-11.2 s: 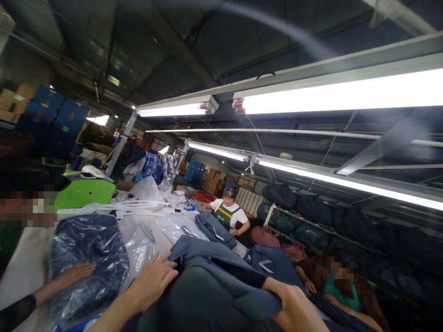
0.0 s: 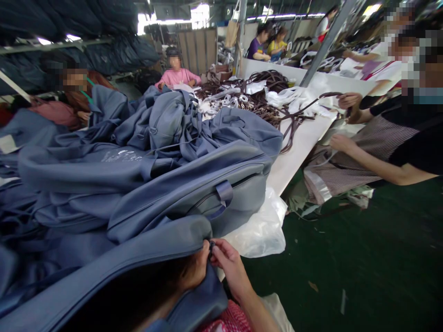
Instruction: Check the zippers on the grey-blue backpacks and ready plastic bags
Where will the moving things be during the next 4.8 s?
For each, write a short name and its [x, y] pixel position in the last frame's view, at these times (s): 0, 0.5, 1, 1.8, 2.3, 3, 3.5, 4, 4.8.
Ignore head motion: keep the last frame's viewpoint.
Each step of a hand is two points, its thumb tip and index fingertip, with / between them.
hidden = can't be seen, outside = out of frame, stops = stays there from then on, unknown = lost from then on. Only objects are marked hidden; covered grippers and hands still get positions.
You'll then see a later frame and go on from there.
grey-blue backpack: [118, 281] [42, 323] hidden outside hidden hidden outside outside outside
left hand: [212, 251]/[210, 251] [180, 284]/[181, 303] unknown

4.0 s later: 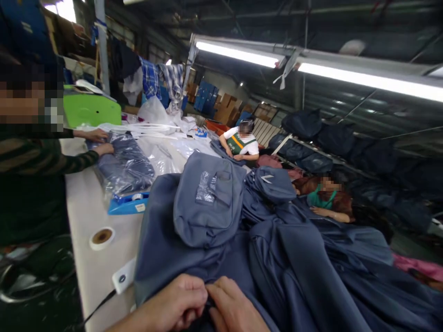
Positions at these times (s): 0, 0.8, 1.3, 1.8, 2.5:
grey-blue backpack: [208, 318] [205, 321] [197, 322] [193, 328] outside
left hand: [212, 296]/[197, 312] [192, 309]/[200, 308] [187, 296]/[190, 300] [190, 287]/[184, 305] outside

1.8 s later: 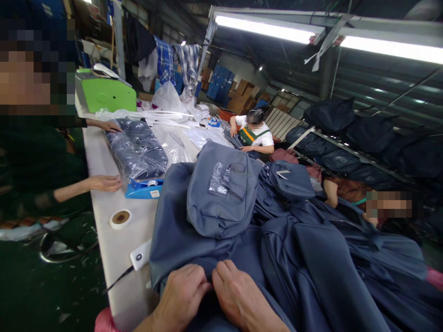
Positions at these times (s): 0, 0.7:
grey-blue backpack: [211, 312] outside
left hand: [209, 274]/[203, 290] outside
right hand: [225, 283]/[216, 287] outside

